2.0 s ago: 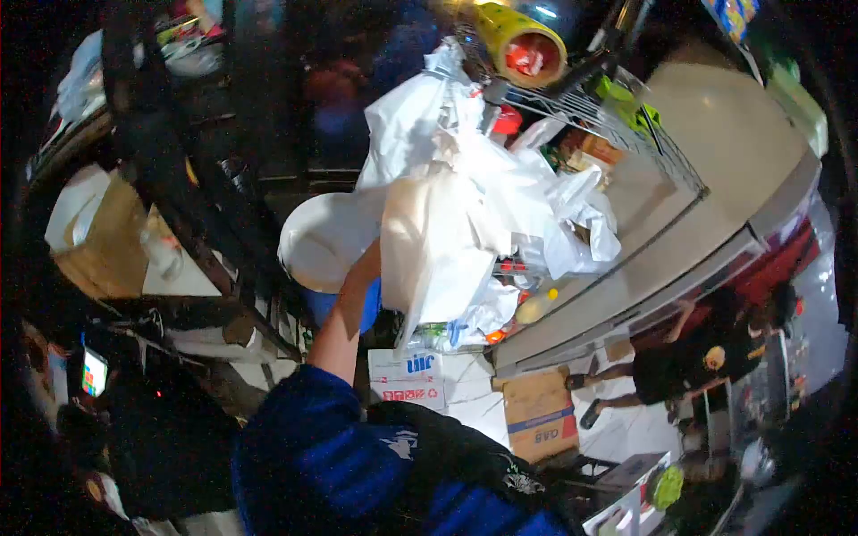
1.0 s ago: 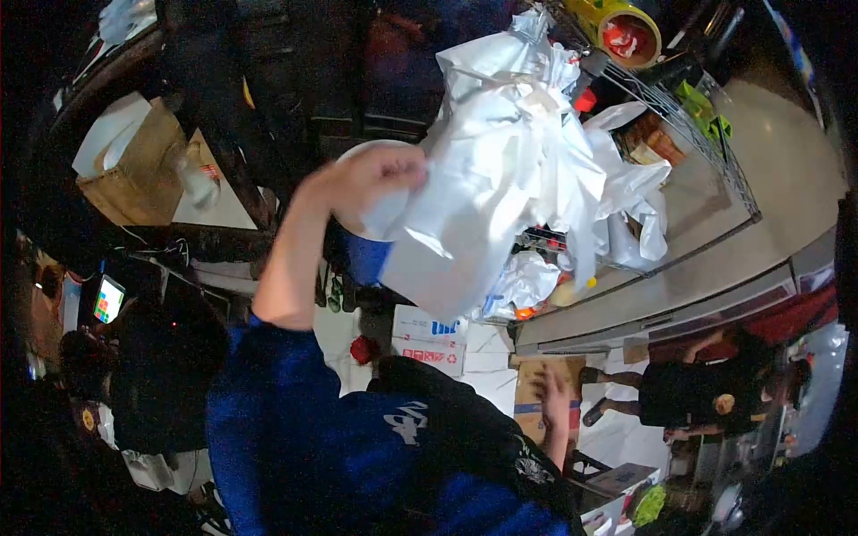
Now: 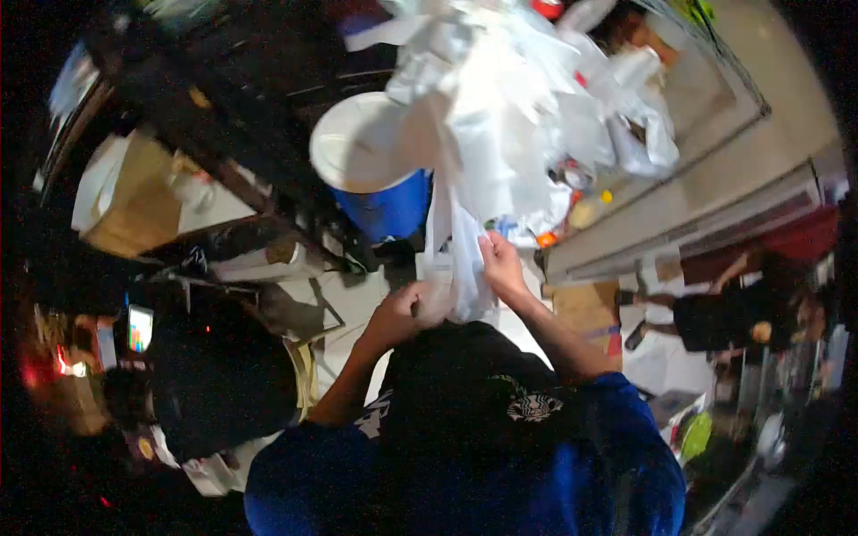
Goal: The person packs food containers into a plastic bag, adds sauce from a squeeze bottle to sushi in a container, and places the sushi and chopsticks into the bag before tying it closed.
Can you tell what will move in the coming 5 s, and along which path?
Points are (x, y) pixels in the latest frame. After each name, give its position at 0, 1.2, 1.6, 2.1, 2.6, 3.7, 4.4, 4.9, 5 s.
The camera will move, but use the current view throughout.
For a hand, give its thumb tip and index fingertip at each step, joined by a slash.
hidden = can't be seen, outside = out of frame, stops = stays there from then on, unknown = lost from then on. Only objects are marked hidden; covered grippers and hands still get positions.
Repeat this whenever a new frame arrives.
small white plastic bag: (453, 261) (634, 493) (618, 498) (609, 436) (630, 390) (611, 377) (644, 410) (673, 436) (682, 455)
left hand: (433, 302)/(424, 283) (652, 477)/(650, 468) (637, 475)/(635, 470) (625, 427)/(629, 422) (644, 384)/(647, 385) (635, 370)/(632, 373) (663, 394)/(661, 392) (693, 425)/(691, 422) (701, 449)/(698, 445)
right hand: (479, 240)/(472, 241) (629, 513)/(625, 515) (639, 489)/(634, 484) (616, 427)/(614, 424) (607, 407)/(609, 401) (591, 376)/(585, 383) (631, 486)/(619, 480) (589, 516)/(581, 509) (580, 522)/(571, 517)

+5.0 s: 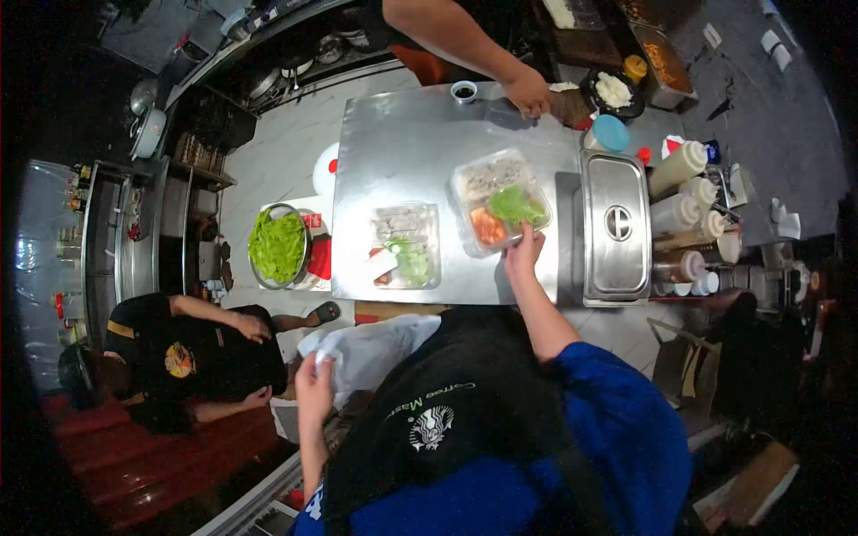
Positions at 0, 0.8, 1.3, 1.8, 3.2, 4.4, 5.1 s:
small white plastic bag: (369, 351) (330, 271) (365, 168) (453, 206) (458, 436) outside outside
clear food container with meat, lettuce and kimchi: (501, 200) (508, 240) (503, 272) (542, 288) (495, 312) hidden hidden
left hand: (328, 359)/(333, 360) (247, 250)/(255, 255) (457, 220)/(443, 219) (547, 267)/(546, 241) (477, 448)/(473, 441) outside outside
right hand: (526, 219)/(531, 226) (550, 254)/(538, 238) (588, 260)/(542, 227) (583, 268)/(558, 240) (446, 413)/(447, 411) outside outside

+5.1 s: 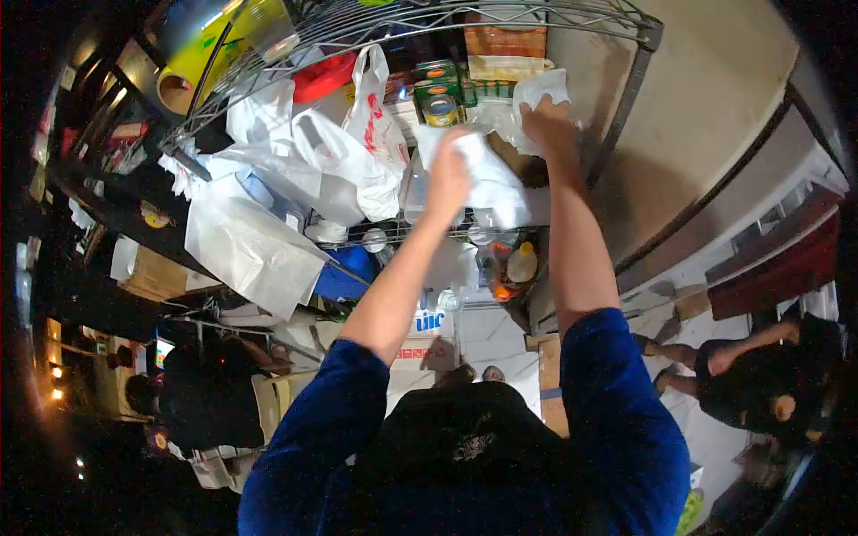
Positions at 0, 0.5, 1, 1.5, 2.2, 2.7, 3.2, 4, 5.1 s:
small white plastic bag: (483, 174) (490, 117) (500, 116) hidden hidden hidden hidden hidden hidden
left hand: (458, 157)/(463, 135) (510, 104)/(516, 110) (225, 318)/(243, 315) (266, 155)/(264, 152) (259, 151)/(268, 145) (258, 166)/(262, 155) (234, 184)/(239, 175) (228, 202)/(230, 201) (215, 245)/(220, 245)
right hand: (526, 106)/(547, 103) (528, 154)/(533, 142) (516, 130)/(532, 124) (456, 309)/(467, 304) (389, 386)/(401, 386) (364, 393)/(373, 393) (340, 369)/(349, 368) (243, 241)/(257, 235) (235, 243)/(250, 240)

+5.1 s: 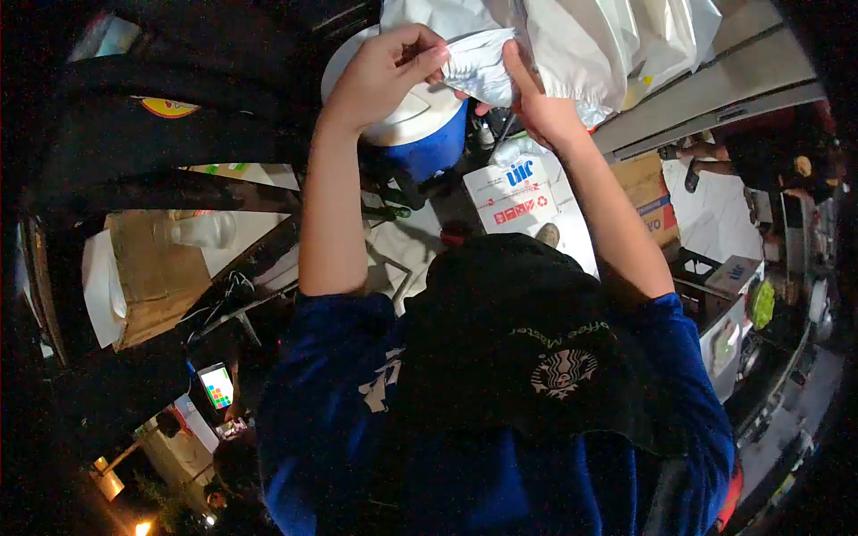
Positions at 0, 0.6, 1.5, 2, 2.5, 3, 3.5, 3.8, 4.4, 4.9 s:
large white plastic bag: (477, 64) (428, 33) (596, 190) (716, 314) (755, 349) (771, 354) (770, 354) (765, 360) (736, 365) (718, 357)
left hand: (446, 60)/(446, 62) (358, 65)/(367, 69) (545, 145)/(546, 141) (707, 260)/(713, 257) (759, 328)/(754, 330) (771, 351)/(763, 348) (766, 358)/(759, 353) (763, 364)/(752, 356) (734, 357)/(730, 361) (746, 357)/(746, 352)
right hand: (499, 50)/(492, 54) (478, 64)/(484, 46) (624, 208)/(623, 209) (755, 322)/(742, 338) (755, 381)/(749, 380) (778, 346)/(777, 358) (776, 352)/(775, 358) (765, 362)/(765, 363) (728, 363)/(724, 356) (676, 363)/(680, 356)

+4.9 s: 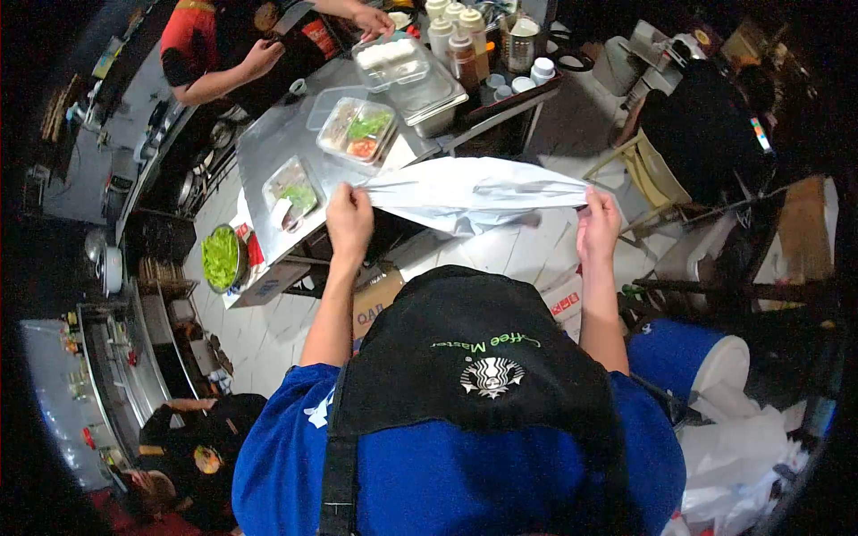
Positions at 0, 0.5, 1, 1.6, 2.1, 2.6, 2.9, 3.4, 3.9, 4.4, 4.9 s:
large white plastic bag: (476, 192) (426, 237) (334, 226) (259, 214) (275, 179) (245, 178) (223, 161) (286, 122) (308, 142) (327, 112) (353, 125)
clear food container with meat, lettuce and kimchi: (357, 130) (357, 130) (357, 130) (357, 130) (359, 136) (313, 146) (316, 146) hidden hidden hidden hidden
left hand: (360, 190)/(356, 198) (370, 226)/(373, 208) (274, 234)/(273, 220) (233, 219)/(235, 226) (232, 188)/(240, 192) (223, 161)/(235, 169) (260, 110)/(262, 105) (347, 42)/(356, 35) (375, 61)/(380, 60) (248, 103)/(256, 95) (340, 153)/(353, 146)
right hand: (582, 193)/(581, 202) (441, 192)/(451, 187) (405, 223)/(403, 211) (361, 130)/(375, 137) (373, 128)/(382, 126) (330, 113)/(321, 124) (319, 119)/(318, 119) (340, 122)/(339, 120) (344, 124)/(346, 112) (347, 106)/(349, 100) (358, 117)/(364, 117)

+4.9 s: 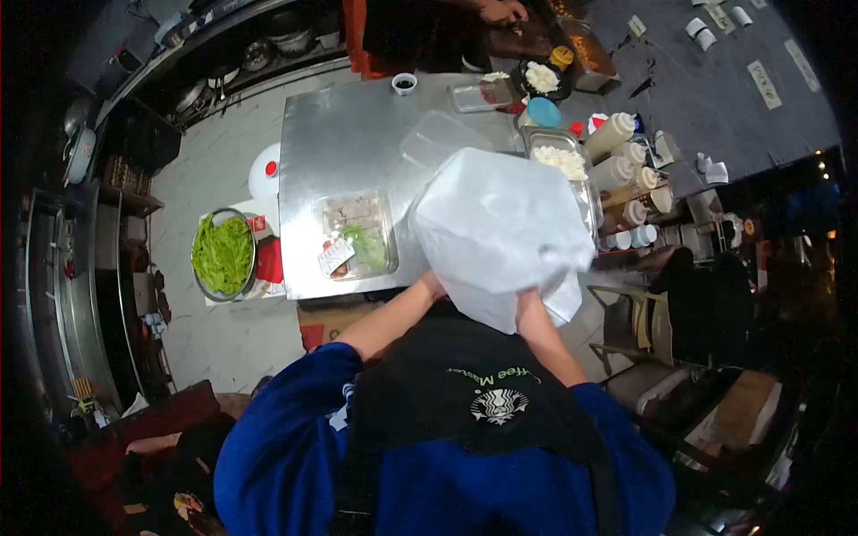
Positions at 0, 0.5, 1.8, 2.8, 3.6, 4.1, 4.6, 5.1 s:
large white plastic bag: (499, 234) (473, 226) (466, 230) (480, 222) (477, 224) (477, 224) (469, 206) (448, 208)
clear food container with lettuce and kimchi: (357, 234) (357, 234) (357, 234) (357, 234) (357, 234) (351, 238) (539, 273) (526, 238)
paper order receipt: (335, 255) (335, 255) (398, 254) (444, 270) hidden hidden hidden hidden
left hand: (458, 245)/(472, 241) (402, 288)/(410, 292) (410, 252)/(411, 252) (456, 258)/(446, 260) (322, 247)/(304, 246) (313, 234)/(311, 229) (468, 229)/(476, 202) (434, 185)/(438, 173)
right hand: (520, 242)/(514, 231) (485, 230)/(493, 223) (424, 263)/(416, 266) (463, 253)/(468, 255) (397, 268)/(404, 255) (376, 228)/(384, 234) (587, 282)/(579, 276) (543, 202)/(539, 201)

